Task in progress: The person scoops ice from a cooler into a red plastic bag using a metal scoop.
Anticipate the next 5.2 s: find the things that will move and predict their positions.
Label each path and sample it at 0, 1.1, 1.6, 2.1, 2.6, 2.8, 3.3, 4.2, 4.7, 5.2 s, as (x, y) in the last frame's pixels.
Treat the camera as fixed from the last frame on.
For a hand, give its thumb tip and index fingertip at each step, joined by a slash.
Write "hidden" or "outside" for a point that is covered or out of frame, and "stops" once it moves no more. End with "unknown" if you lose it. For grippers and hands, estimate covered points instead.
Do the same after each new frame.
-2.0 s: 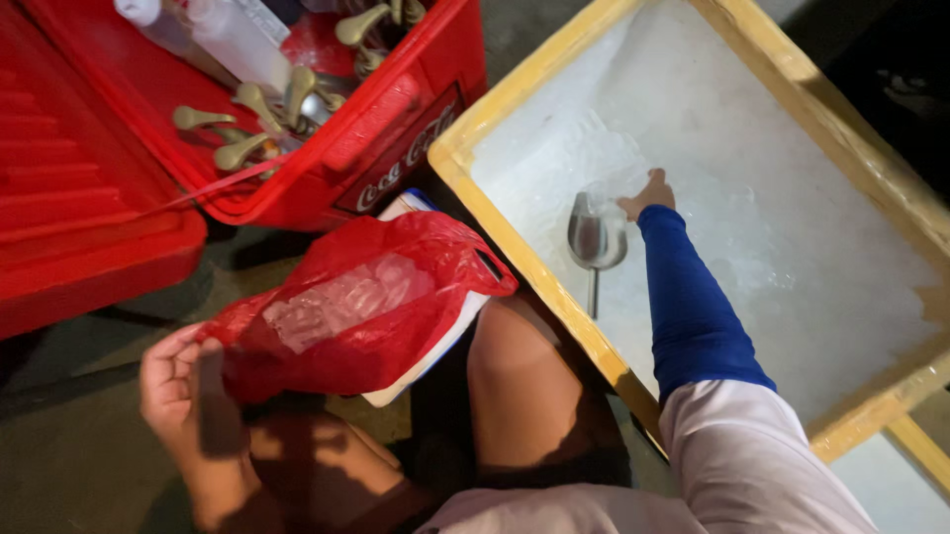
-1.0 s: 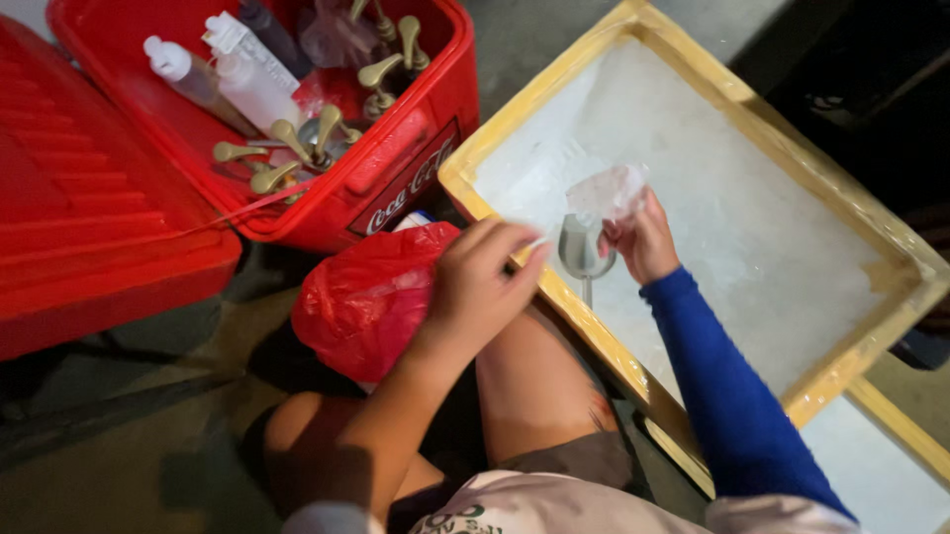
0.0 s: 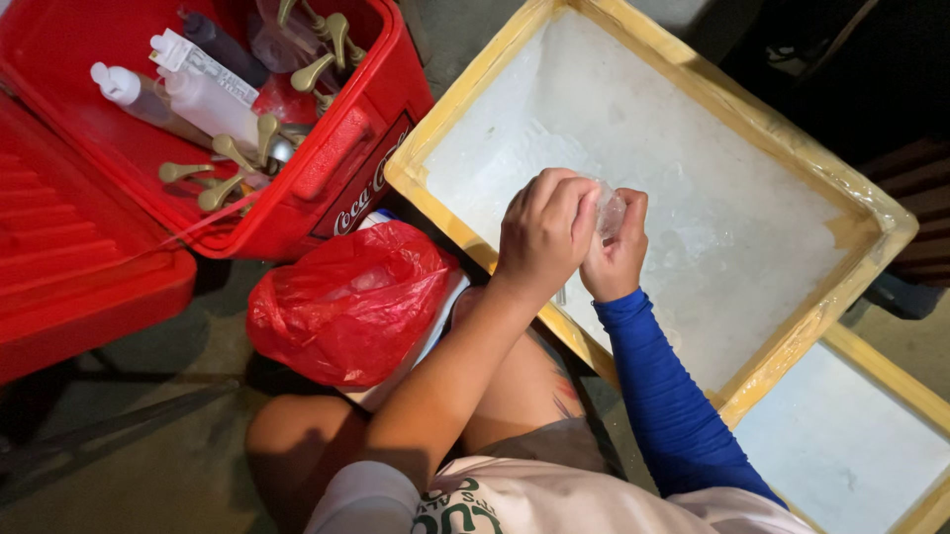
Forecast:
long ice chunk: (607, 214) (589, 195) (578, 206) (568, 218) (571, 222) (567, 221) (556, 235) (554, 237) (558, 221) (574, 218)
left hand: (591, 191)/(589, 184) (586, 211)/(582, 200) (568, 181)/(562, 174) (576, 193)/(578, 181) (571, 186)/(566, 180) (567, 186)/(563, 179) (565, 200)/(571, 190) (550, 184)/(543, 189) (549, 172)/(543, 179) (560, 179)/(557, 188)
right hand: (587, 213)/(612, 200) (596, 224)/(595, 186) (588, 234)/(573, 197) (582, 236)/(559, 208) (584, 238)/(561, 218) (582, 238)/(561, 217) (583, 248)/(556, 233) (585, 255)/(545, 232) (579, 246)/(551, 207) (555, 230)/(559, 210)

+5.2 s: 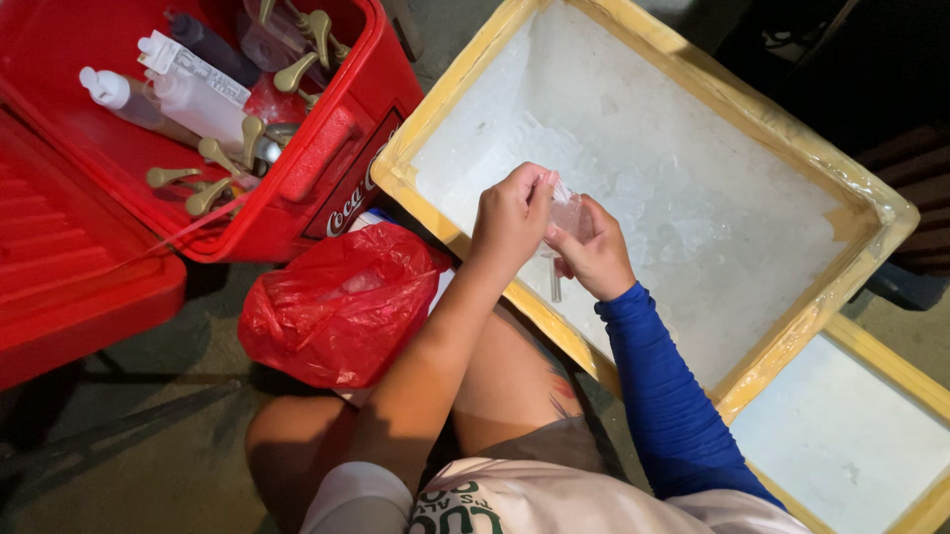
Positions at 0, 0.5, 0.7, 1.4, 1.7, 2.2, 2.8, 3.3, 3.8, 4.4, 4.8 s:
long ice chunk: (567, 217) (572, 216) (573, 216) (578, 215) (581, 219) (586, 219) (587, 216) (588, 217) (592, 220) (574, 218) (391, 280)
small white scrap: hidden hidden hidden (543, 200) (546, 204) (541, 204) hidden hidden (509, 182) (222, 281) (267, 424)
left hand: (552, 178)/(549, 187) (571, 190)/(567, 183) (569, 191)/(561, 195) (561, 192)/(556, 189) (565, 197)/(559, 195) (565, 188)/(561, 186) (566, 202)/(567, 195) (564, 208)/(569, 195) (530, 171)/(532, 156) (219, 291)/(200, 296) (231, 365)/(155, 358)
right hand: (547, 229)/(552, 209) (550, 227)/(557, 212) (548, 229)/(562, 216) (552, 230)/(568, 215) (553, 230)/(571, 213) (555, 219)/(594, 206) (560, 215)/(596, 205) (561, 214)/(594, 202) (578, 231)/(602, 209) (553, 225)/(581, 198) (400, 302)/(384, 258)

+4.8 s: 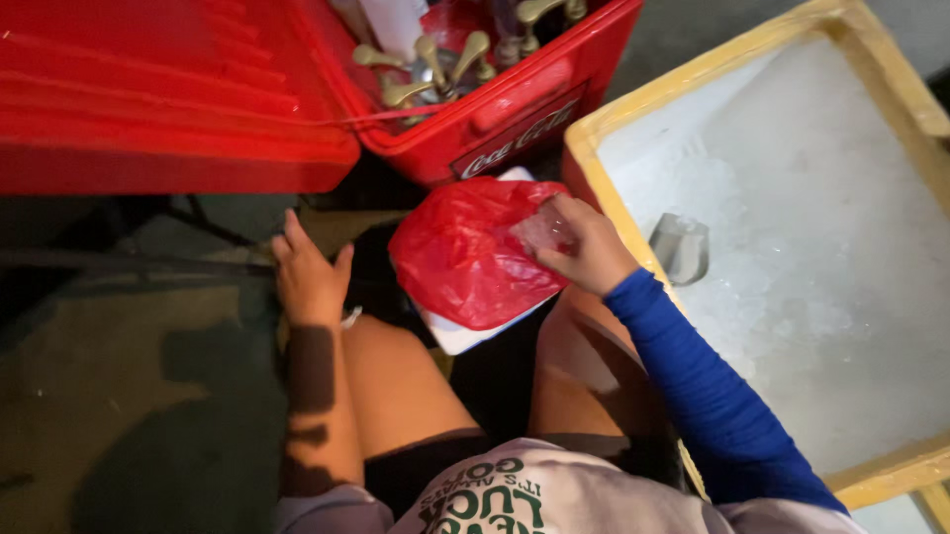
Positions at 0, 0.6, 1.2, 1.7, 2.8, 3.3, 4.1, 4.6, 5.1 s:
red plastic bag: (475, 252) (472, 259) (464, 251) (457, 249) (486, 245) (503, 241) (513, 248) (526, 244) (531, 239)
metal scoop: (678, 249) (678, 249) (678, 249) (705, 263) (705, 257) (948, 356) (915, 348) (711, 281) (705, 269)
long ice chunk: (543, 230) (477, 233) hidden hidden hidden hidden hidden hidden hidden
left hand: (340, 247)/(285, 211) (430, 258)/(431, 255) (387, 266)/(395, 243) (367, 252)/(367, 249) (403, 236)/(409, 226) (422, 225)/(429, 219) (445, 236)/(453, 228) (449, 232)/(460, 229) (456, 221)/(466, 219)
right hand: (542, 254)/(547, 206) (484, 232)/(494, 218) (694, 249)/(694, 268) (706, 293)/(709, 288) (725, 301)/(729, 303) (919, 347)/(932, 343) outside (716, 319)/(728, 317) (881, 331)/(912, 336)

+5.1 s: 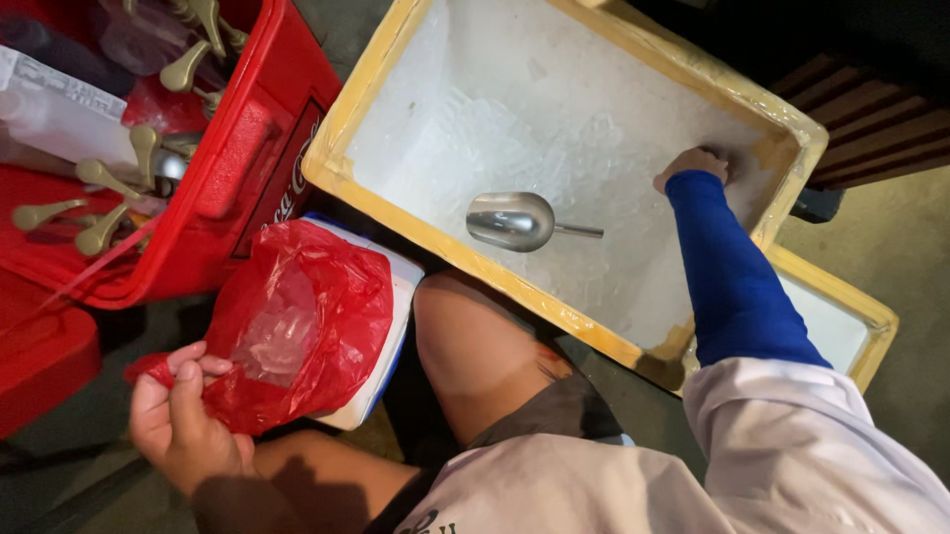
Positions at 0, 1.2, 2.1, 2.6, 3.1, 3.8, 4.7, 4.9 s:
red plastic bag: (289, 326) (278, 344) (212, 401) (238, 381) (253, 369) (257, 377) (256, 379) (262, 369)
clump of ice cubes: hidden (612, 161) (231, 349) hidden hidden hidden hidden hidden
small ice chunk: hidden hidden hidden hidden (620, 156) (535, 155) hidden hidden
left hand: (188, 365)/(198, 357) (177, 390)/(184, 378) outside/(104, 413) (71, 529)/(87, 410) outside/(65, 437) (73, 529)/(85, 424) outside/(66, 416) (36, 526)/(59, 416)
right hand: (664, 180)/(687, 170) (592, 191)/(588, 157) (259, 307)/(181, 288) (398, 253)/(335, 208) (592, 162)/(637, 151) (521, 187)/(525, 148) (580, 117)/(589, 118) (587, 198)/(637, 188)

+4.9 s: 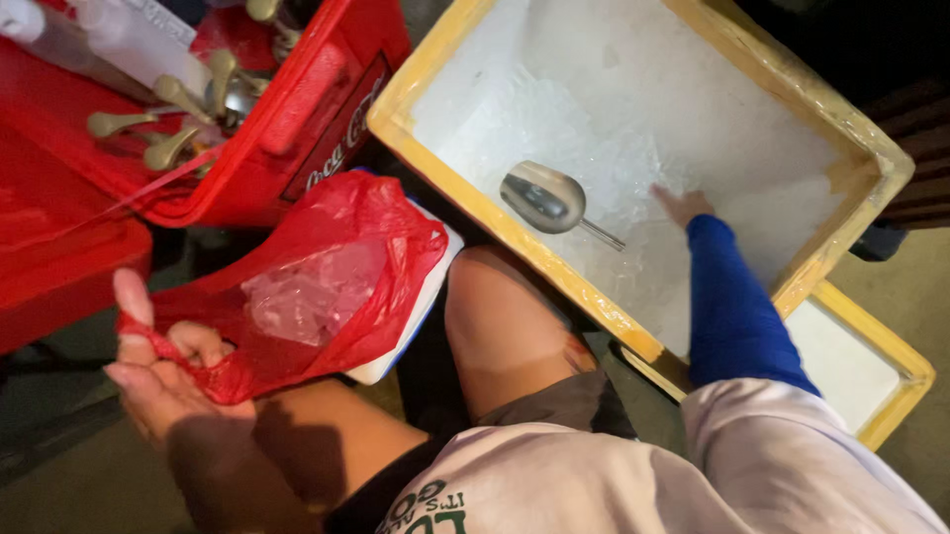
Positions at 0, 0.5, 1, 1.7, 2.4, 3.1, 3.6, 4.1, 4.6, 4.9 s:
red plastic bag: (315, 288) (313, 278) (299, 295) (301, 295) (302, 284) (300, 277) (303, 294) (293, 299) (300, 293) (314, 283)
metal scoop: (545, 199) (545, 199) (545, 199) (545, 199) (545, 199) (545, 199) (545, 199) (545, 199) (525, 197) (553, 194)
large ice chunk: hidden (675, 232) (473, 201) hidden hidden hidden hidden hidden hidden hidden
ice chunk: hidden hidden hidden hidden hidden (585, 206) (451, 232) hidden hidden hidden
left hand: (104, 382)/(128, 293) (115, 375)/(133, 299) (153, 375)/(157, 285) (142, 369)/(158, 285) (103, 367)/(112, 298) (124, 355)/(121, 285) (178, 351)/(169, 280) (131, 361)/(129, 283) (118, 371)/(114, 298) (109, 368)/(109, 292)
right hand: (644, 189)/(697, 188) (646, 239)/(671, 233) (507, 235)/(463, 172) (619, 81)/(620, 87) (631, 188)/(660, 184) (565, 228)/(585, 211) (464, 229)/(443, 193) (591, 117)/(593, 115) (563, 233)/(567, 226) (595, 207)/(609, 207)

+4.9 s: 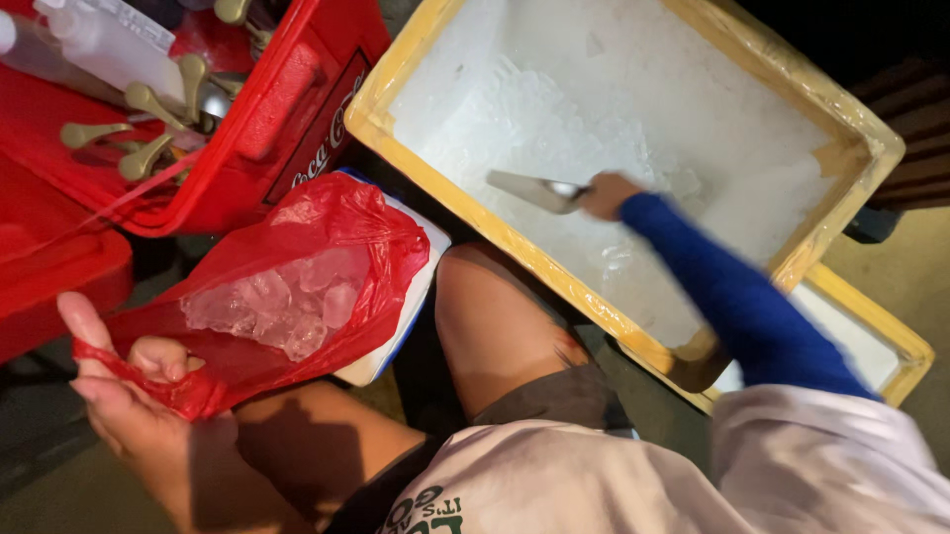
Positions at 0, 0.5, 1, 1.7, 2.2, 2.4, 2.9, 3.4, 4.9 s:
red plastic bag: (289, 294) (283, 299) (272, 299) (273, 294) (265, 288) (266, 291) (265, 292) (278, 319) (207, 388)
metal scoop: (537, 191) (630, 214) (589, 198) (538, 157) (531, 137) (526, 120) (525, 93) (559, 112) (212, 220)
scoopful of ice cubes: hidden hidden (574, 192) (537, 150) (531, 123) (526, 107) (527, 95) (568, 103) (205, 379)
left hand: (70, 393)/(72, 314) (72, 399)/(71, 323) (65, 404)/(58, 327) (79, 394)/(60, 338) (80, 383)/(67, 337) (86, 380)/(57, 334) (92, 385)/(62, 341) (123, 394)/(106, 328) (16, 517)/(116, 349)
right hand: (580, 203)/(595, 201) (664, 230)/(681, 225) (617, 222)/(633, 223) (543, 187)/(557, 195) (536, 171)/(543, 182) (536, 156)/(545, 163) (543, 143)/(553, 148) (596, 156)/(601, 148) (427, 182)/(425, 163)

